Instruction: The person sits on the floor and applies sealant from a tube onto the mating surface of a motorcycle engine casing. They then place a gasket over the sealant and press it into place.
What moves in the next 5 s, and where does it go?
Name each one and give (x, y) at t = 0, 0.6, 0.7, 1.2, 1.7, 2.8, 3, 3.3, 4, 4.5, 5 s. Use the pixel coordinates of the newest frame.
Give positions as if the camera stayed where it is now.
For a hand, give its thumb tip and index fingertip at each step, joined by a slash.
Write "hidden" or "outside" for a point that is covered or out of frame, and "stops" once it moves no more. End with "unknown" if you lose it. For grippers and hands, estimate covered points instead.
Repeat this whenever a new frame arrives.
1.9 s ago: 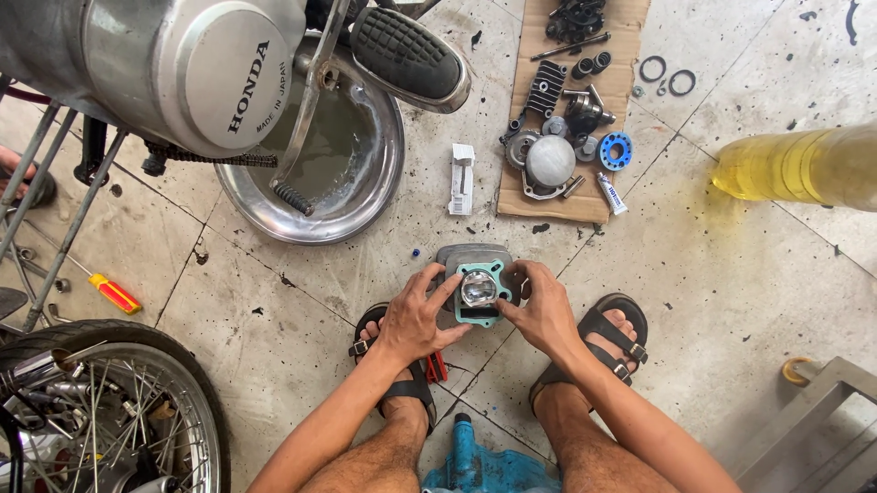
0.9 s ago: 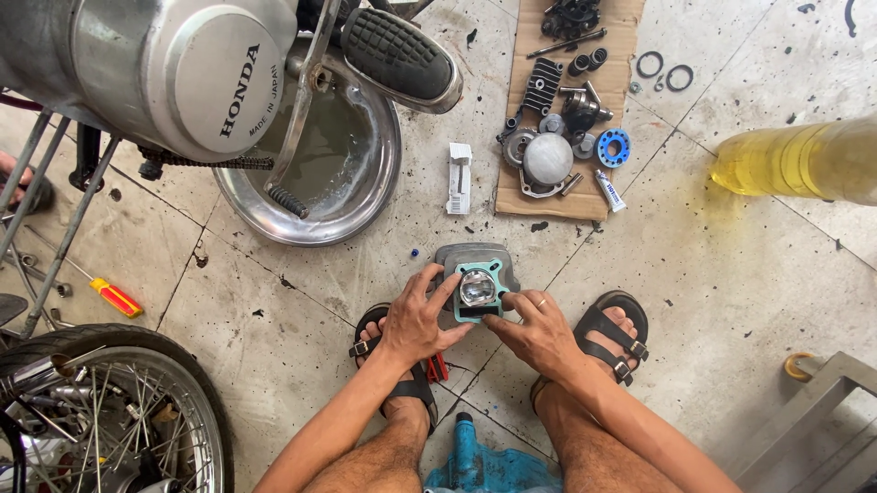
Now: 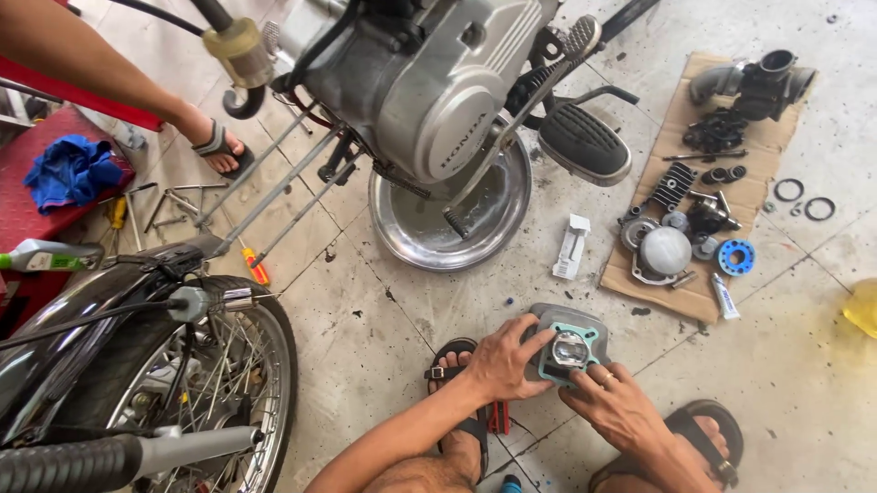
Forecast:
right hand: (580, 405)/(563, 386) (569, 383)/(574, 389) (570, 384)/(574, 390) (582, 397)/(580, 398) (575, 385)/(576, 385) (597, 364)/(585, 331) (597, 362)/(584, 329) (600, 368)/(579, 333) (601, 347)/(564, 327) (629, 346)/(599, 326) (620, 354)/(591, 332)

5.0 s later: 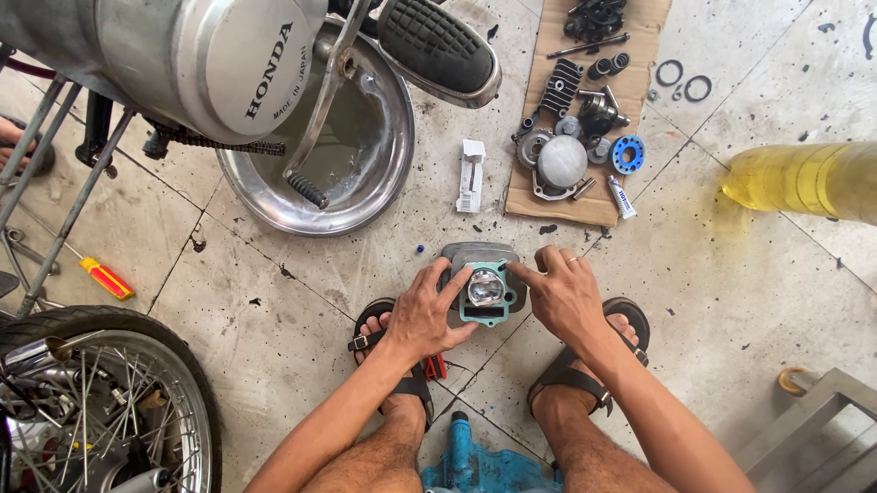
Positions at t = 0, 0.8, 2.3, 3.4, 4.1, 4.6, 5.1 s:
grey finned engine cylinder with teal gasket: (482, 281) (480, 282) (481, 285) (483, 285) (479, 300) (475, 291) (470, 288)
left hand: (470, 325)/(469, 269) (469, 326)/(469, 270) (461, 286)/(447, 248) (463, 309)/(452, 252) (445, 339)/(433, 264) unknown
right hand: (540, 278)/(510, 262) (512, 273)/(481, 268) (504, 294)/(517, 258) (507, 309)/(526, 261) (504, 332)/(511, 257) (499, 322)/(504, 254) (585, 236)/(592, 216)

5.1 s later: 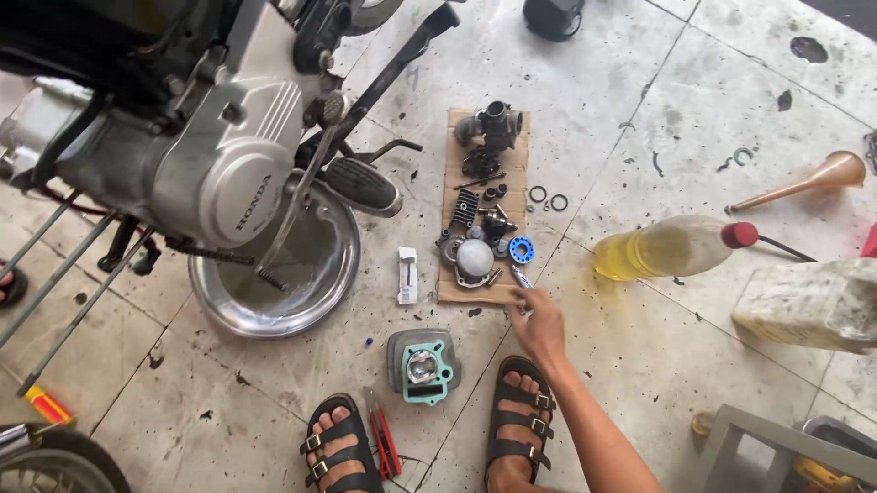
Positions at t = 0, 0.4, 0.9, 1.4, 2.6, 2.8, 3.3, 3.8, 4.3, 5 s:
small white and blue sealant tube: (522, 279) (538, 283) (493, 332) (454, 336) (432, 347) stops
left hand: (308, 478)/(297, 429) (405, 395)/(402, 328) (415, 401)/(411, 331) (420, 394)/(416, 349) (419, 395)/(420, 362) stops
right hand: (508, 306)/(510, 290) (528, 290)/(535, 279) (489, 336)/(486, 317) (458, 343)/(455, 330) (446, 350)/(436, 343) (446, 348)/(438, 343) (449, 347)/(438, 342) (446, 344)/(438, 343) stops

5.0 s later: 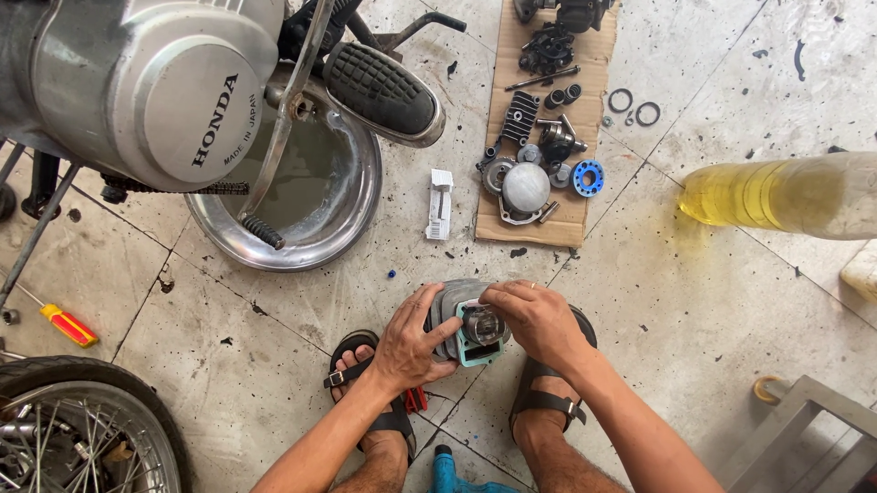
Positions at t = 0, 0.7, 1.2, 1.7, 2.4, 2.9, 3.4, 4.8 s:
small white and blue sealant tube: (477, 304) (476, 302) (495, 298) (501, 294) (504, 291) (508, 293) (504, 295) (510, 316)
right hand: (496, 300)/(483, 299) (490, 299)/(478, 298) (509, 297)/(500, 296) (514, 294)/(505, 295) (518, 290)/(510, 290) (522, 294)/(511, 292) (515, 305)/(509, 301) (518, 324)/(513, 321)

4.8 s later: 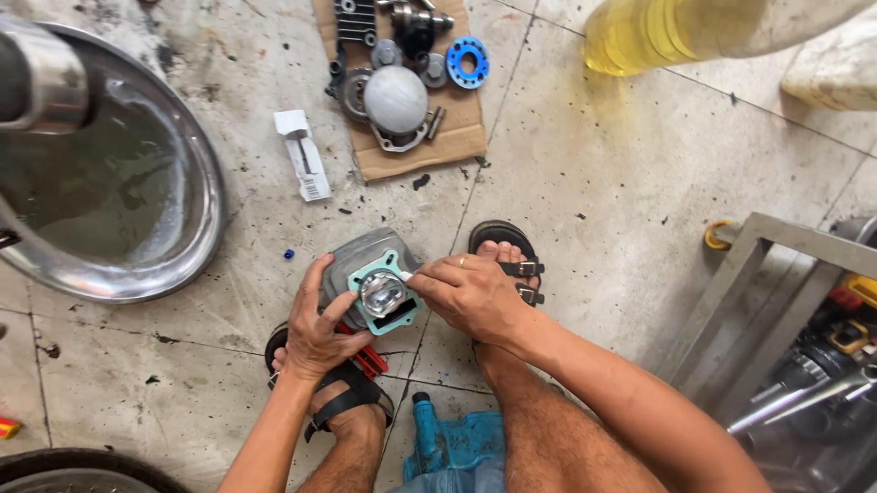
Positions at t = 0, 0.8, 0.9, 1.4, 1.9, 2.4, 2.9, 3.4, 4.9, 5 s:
small white and blue sealant tube: (408, 277) (413, 280) (410, 280) (411, 278) (425, 276) (415, 271) (423, 268) (430, 278) (417, 324) (421, 323)
right hand: (419, 284)/(413, 281) (425, 287)/(418, 288) (424, 284)/(415, 285) (425, 285)/(417, 285) (441, 281)/(431, 280) (431, 274)/(422, 271) (441, 271)/(434, 269) (446, 285)/(441, 279) (439, 327)/(428, 321) (443, 326)/(431, 320)

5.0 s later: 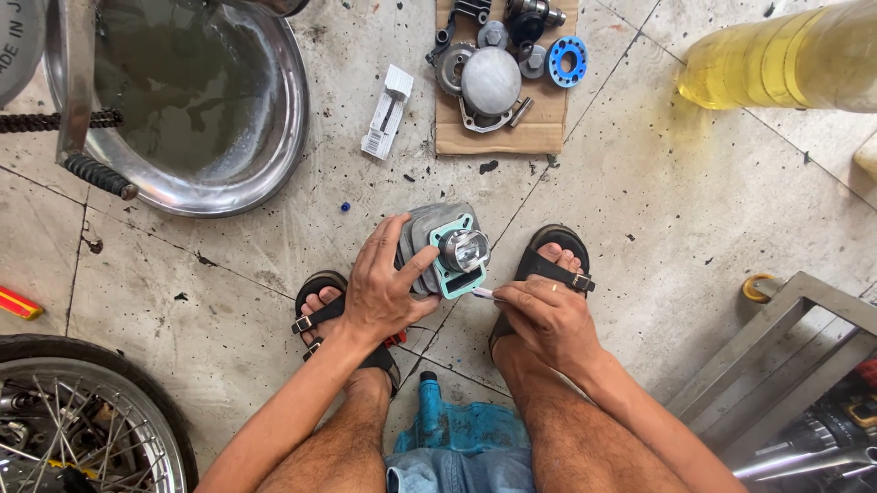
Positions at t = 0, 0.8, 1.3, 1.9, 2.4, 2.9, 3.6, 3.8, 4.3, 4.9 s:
small white and blue sealant tube: (485, 293) (488, 290) (484, 291) (459, 299) (455, 295) (449, 277) (435, 263) (433, 253) (444, 230) (430, 257)
left hand: (435, 282)/(435, 247) (433, 282)/(434, 247) (431, 284)/(434, 246) (432, 281)/(432, 244) (431, 279)/(432, 243) (430, 280)/(431, 244) (428, 278)/(425, 235) stops
right hand: (505, 300)/(496, 292) (509, 297)/(499, 290) (505, 297)/(495, 292) (479, 303)/(470, 300) (476, 300)/(469, 296) (469, 281)/(461, 280) (455, 264)/(448, 264) (452, 254)/(445, 252) (458, 232)/(450, 226) (450, 260)/(443, 256)

